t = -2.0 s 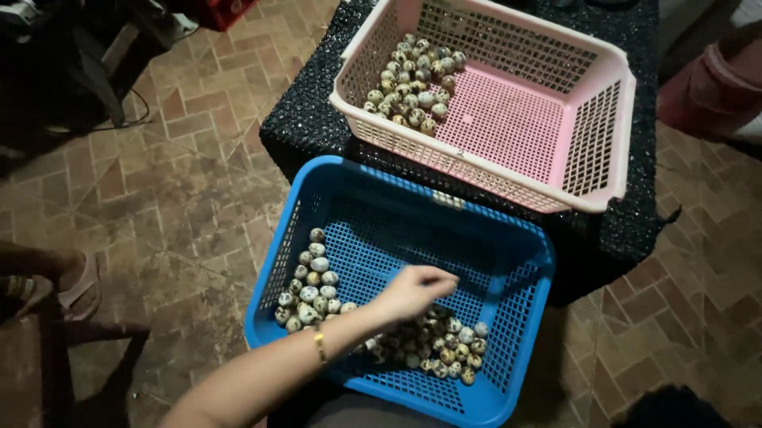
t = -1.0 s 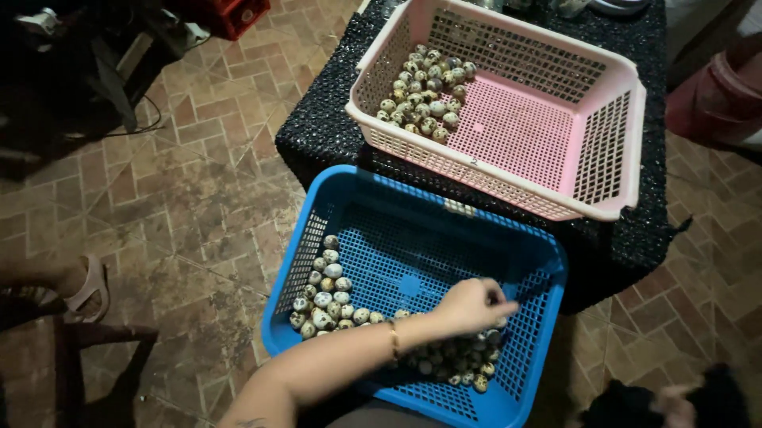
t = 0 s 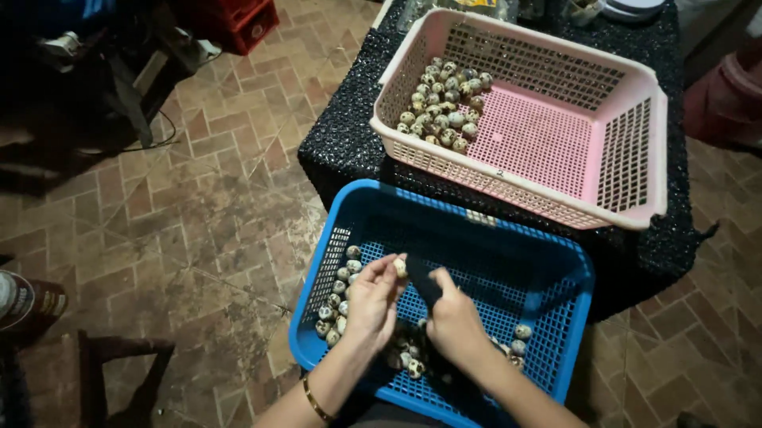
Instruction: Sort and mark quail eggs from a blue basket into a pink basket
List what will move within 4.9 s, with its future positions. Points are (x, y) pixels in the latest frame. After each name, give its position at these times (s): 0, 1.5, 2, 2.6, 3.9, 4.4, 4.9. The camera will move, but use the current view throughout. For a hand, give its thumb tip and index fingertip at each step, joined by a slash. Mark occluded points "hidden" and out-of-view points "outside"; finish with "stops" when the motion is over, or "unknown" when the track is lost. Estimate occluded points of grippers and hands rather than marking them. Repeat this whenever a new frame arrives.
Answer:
black cloth: (424, 283) (429, 290) (445, 288) (436, 297) (443, 299) (450, 305) (450, 307)
cream speckled quail egg: (399, 267) (411, 265) (423, 279) (419, 272) (419, 277) stops
left hand: (394, 267)/(394, 259) (409, 272)/(410, 254) (425, 285)/(421, 267) (417, 278)/(419, 262) (420, 283)/(412, 255) stops
right hand: (441, 315)/(426, 284) (447, 325)/(433, 294) (458, 316)/(446, 287) (450, 326)/(440, 297) (461, 331)/(448, 299) (463, 332)/(454, 303) (460, 333)/(454, 304)

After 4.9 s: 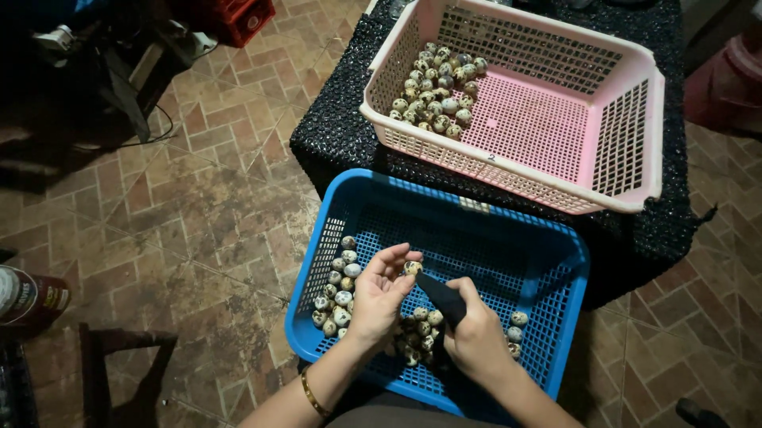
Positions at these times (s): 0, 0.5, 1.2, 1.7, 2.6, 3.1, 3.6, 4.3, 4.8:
black cloth: (442, 297) (545, 328) (595, 314) (603, 314) (575, 320) (578, 321) (511, 342) (429, 302) (435, 299)
cream speckled quail egg: (412, 269) (384, 210) hidden hidden hidden hidden hidden hidden hidden
left hand: (414, 276)/(408, 248) (371, 203)/(389, 197) (461, 77)/(482, 73) (417, 90)/(433, 89) (349, 272)/(351, 271) (350, 269)/(354, 274) (409, 294)/(412, 274) (395, 289)/(402, 275) (405, 298)/(410, 276)
right hand: (452, 323)/(445, 294) (523, 333)/(509, 342) (592, 326)/(597, 352) (607, 334)/(593, 344) (576, 335)/(579, 361) (587, 339)/(578, 350) (499, 358)/(498, 341) (414, 311)/(427, 306) (419, 313)/(425, 313)

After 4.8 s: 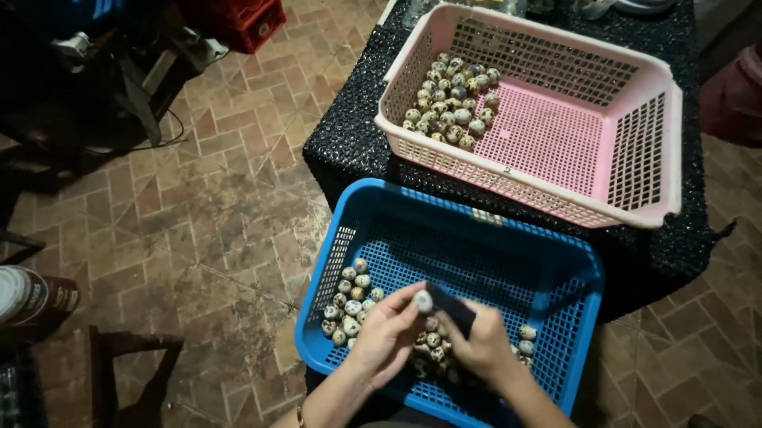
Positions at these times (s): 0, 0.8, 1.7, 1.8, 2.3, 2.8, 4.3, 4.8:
black cloth: (451, 308) (456, 307) (443, 304) (441, 308) (440, 317) (447, 306) (454, 311) (576, 371)
pale blue-grey quail egg: (423, 301) (432, 293) (423, 287) (426, 287) (423, 290) (419, 292) (432, 296) (416, 112)
left hand: (420, 305)/(425, 283) (425, 292)/(430, 279) (419, 286)/(431, 276) (420, 287)/(431, 277) (420, 292)/(426, 274) (420, 292)/(422, 274) (429, 293)/(436, 287) (431, 132)/(426, 109)
right hand: (435, 322)/(440, 322) (455, 324)/(449, 306) (464, 338)/(451, 299) (460, 338)/(449, 302) (449, 346)/(448, 310) (454, 337)/(449, 301) (455, 331)/(457, 303) (581, 381)/(555, 343)

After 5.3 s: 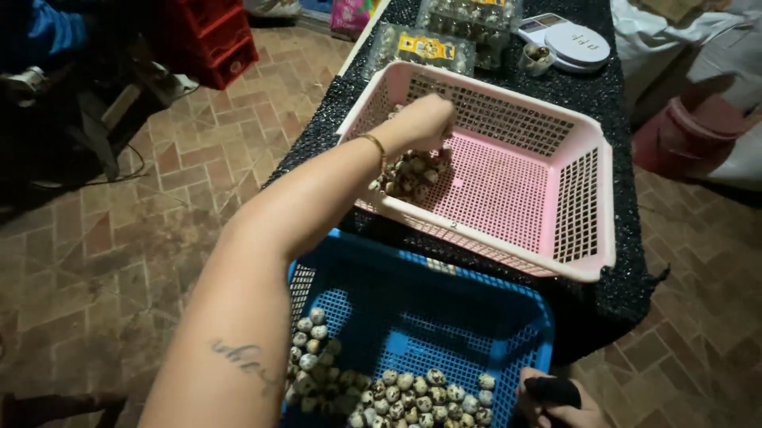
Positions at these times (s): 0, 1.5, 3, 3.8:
left hand: (436, 129)/(437, 141) outside/(380, 386) (350, 427)/(348, 405) (356, 404)/(362, 398)
right hand: (542, 391)/(536, 403) (548, 390)/(523, 378) (549, 389)/(520, 368) (546, 390)/(523, 373)

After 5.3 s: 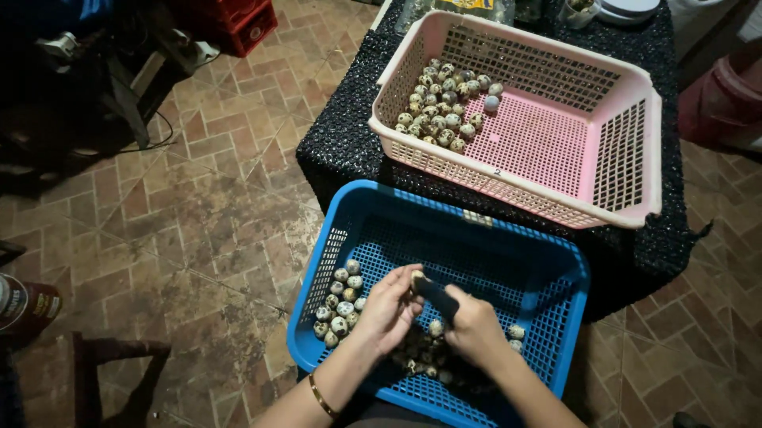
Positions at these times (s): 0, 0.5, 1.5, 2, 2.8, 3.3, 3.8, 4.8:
black cloth: (437, 297) (446, 300) (447, 307) (443, 312) (456, 299) (448, 310) (456, 305) (447, 310)
left hand: (412, 273)/(421, 270) (416, 278)/(424, 267) (429, 298)/(432, 272) (418, 283)/(426, 268) (422, 289)/(431, 270) (422, 291)/(429, 271) (427, 296)/(431, 274) (419, 286)/(421, 270)

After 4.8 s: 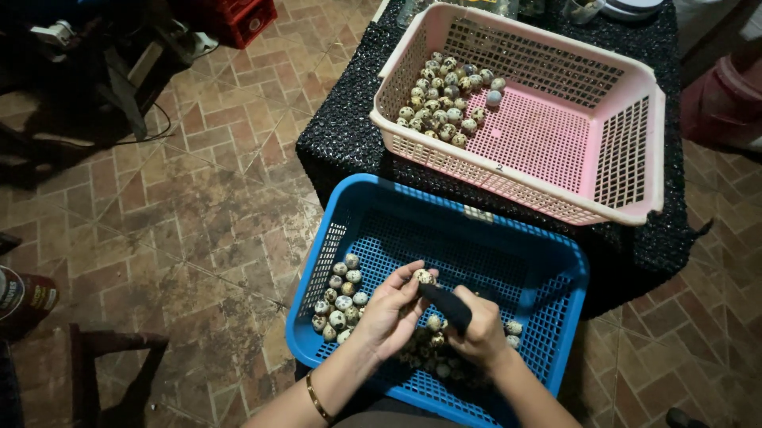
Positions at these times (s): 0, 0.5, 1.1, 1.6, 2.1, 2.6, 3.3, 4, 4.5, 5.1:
black cloth: (446, 306) (458, 296) (446, 303) (445, 306) (456, 297) (451, 305) (453, 299) (451, 297) (521, 303) (542, 302)
cream speckled quail egg: (423, 277) (424, 280) (426, 278) (424, 278) (427, 284) (427, 286) (429, 292) (421, 279) (412, 254) hidden
left hand: (418, 281)/(420, 266) (421, 285)/(422, 268) (417, 281)/(420, 266) (418, 281)/(426, 265) (425, 291)/(427, 271) (426, 293)/(426, 272) (427, 287)/(436, 272) (420, 280)/(427, 269) (405, 247)/(417, 246) (492, 81)/(495, 89)
right hand: (452, 314)/(452, 307) (460, 309)/(459, 304) (452, 313)/(446, 300) (449, 314)/(451, 305) (457, 304)/(457, 303) (454, 309)/(455, 307) (451, 306)/(452, 301) (452, 305)/(443, 289) (516, 307)/(516, 281) (538, 304)/(546, 285)

